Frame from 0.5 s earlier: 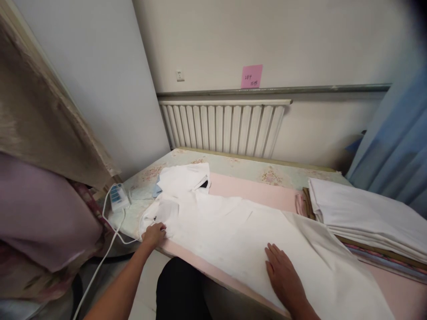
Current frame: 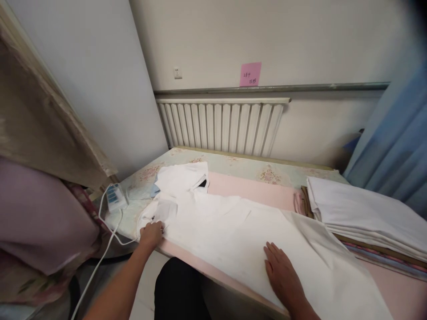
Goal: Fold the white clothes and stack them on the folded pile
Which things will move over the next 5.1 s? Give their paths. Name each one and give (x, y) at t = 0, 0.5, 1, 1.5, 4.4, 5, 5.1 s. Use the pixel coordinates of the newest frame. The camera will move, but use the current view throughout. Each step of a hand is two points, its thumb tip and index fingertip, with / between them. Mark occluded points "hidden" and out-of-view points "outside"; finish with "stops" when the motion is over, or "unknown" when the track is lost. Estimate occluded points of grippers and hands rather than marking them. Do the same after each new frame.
white shirt: (242, 240) (240, 241) (239, 239) (240, 239) hidden (267, 245) (267, 245)
left hand: (159, 232)/(161, 230) (176, 224)/(176, 214) (203, 230)/(201, 219) (204, 220)/(202, 212) unknown

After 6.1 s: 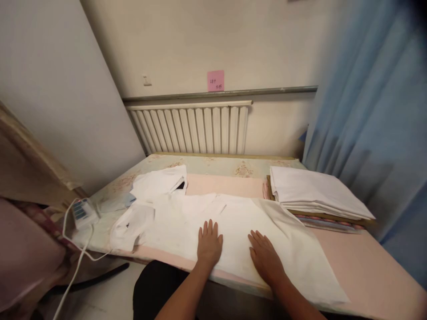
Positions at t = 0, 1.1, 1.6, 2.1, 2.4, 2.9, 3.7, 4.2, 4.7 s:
white shirt: (227, 235) hidden hidden (219, 235) (221, 235) (227, 234) (238, 234) (243, 235) (244, 234)

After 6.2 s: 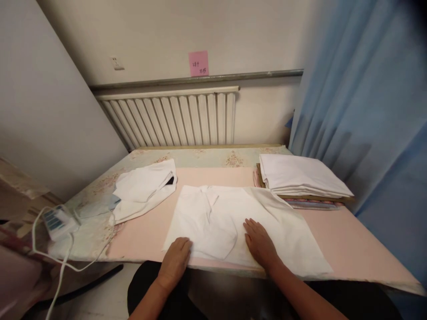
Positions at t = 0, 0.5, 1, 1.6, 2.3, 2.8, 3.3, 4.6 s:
left hand: (188, 249)/(193, 245) (192, 248)/(196, 244) (195, 249)/(197, 251) (198, 254)/(198, 256) (200, 230)/(198, 220) stops
right hand: (249, 234)/(243, 224) (249, 235)/(244, 224) (249, 234)/(244, 224) (249, 234)/(243, 224) (238, 219)/(234, 215) (230, 215)/(224, 215) (234, 218)/(229, 218) (234, 240)/(228, 233)

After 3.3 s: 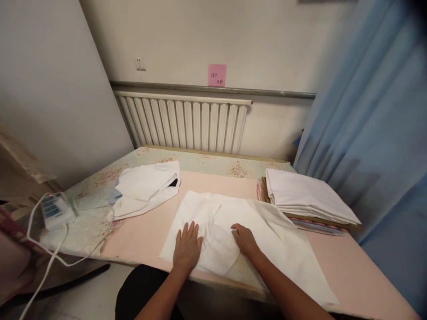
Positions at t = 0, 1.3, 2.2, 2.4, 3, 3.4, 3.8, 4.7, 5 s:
left hand: (199, 237)/(198, 225) (200, 237)/(198, 225) (223, 246)/(221, 232) unknown
right hand: (236, 230)/(231, 229) (235, 254)/(229, 245) (258, 268)/(250, 257) (261, 273)/(251, 263) (262, 274)/(251, 265) (262, 274)/(250, 265) (262, 274)/(250, 265) (252, 258)/(245, 252) (241, 252)/(234, 247)

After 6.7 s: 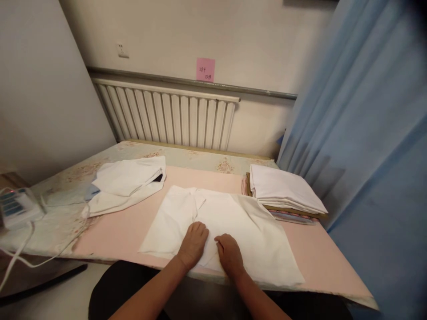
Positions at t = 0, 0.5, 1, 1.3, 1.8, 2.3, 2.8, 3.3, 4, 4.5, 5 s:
left hand: (204, 236)/(208, 235) (214, 246)/(217, 232) (192, 228)/(198, 228) (191, 226)/(194, 230) (198, 231)/(198, 231) (198, 234)/(198, 235) (211, 243)/(215, 231) stops
right hand: (221, 244)/(215, 242) (223, 248)/(214, 247) (223, 251)/(213, 249) (222, 249)/(214, 249) (221, 247)/(214, 244) (221, 245)/(214, 237) (221, 244)/(215, 237) (221, 245)/(215, 244) (297, 256)/(297, 255) (286, 259)/(284, 265) (291, 249)/(286, 239)

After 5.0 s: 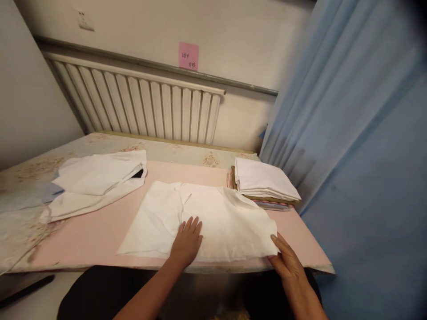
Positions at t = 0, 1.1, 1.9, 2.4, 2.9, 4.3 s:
white shirt: (202, 222) (191, 223) (174, 218) (172, 221) (174, 219) (174, 223)
left hand: (199, 235)/(202, 223) (191, 274)/(199, 256) (127, 225)/(144, 225) (138, 236)/(145, 225) (128, 234)/(134, 225) (162, 182)/(165, 182)
right hand: (271, 234)/(266, 225) (245, 212)/(243, 203) (128, 232)/(131, 221) (185, 247)/(179, 242) (184, 255)/(178, 242) (179, 264)/(177, 241)

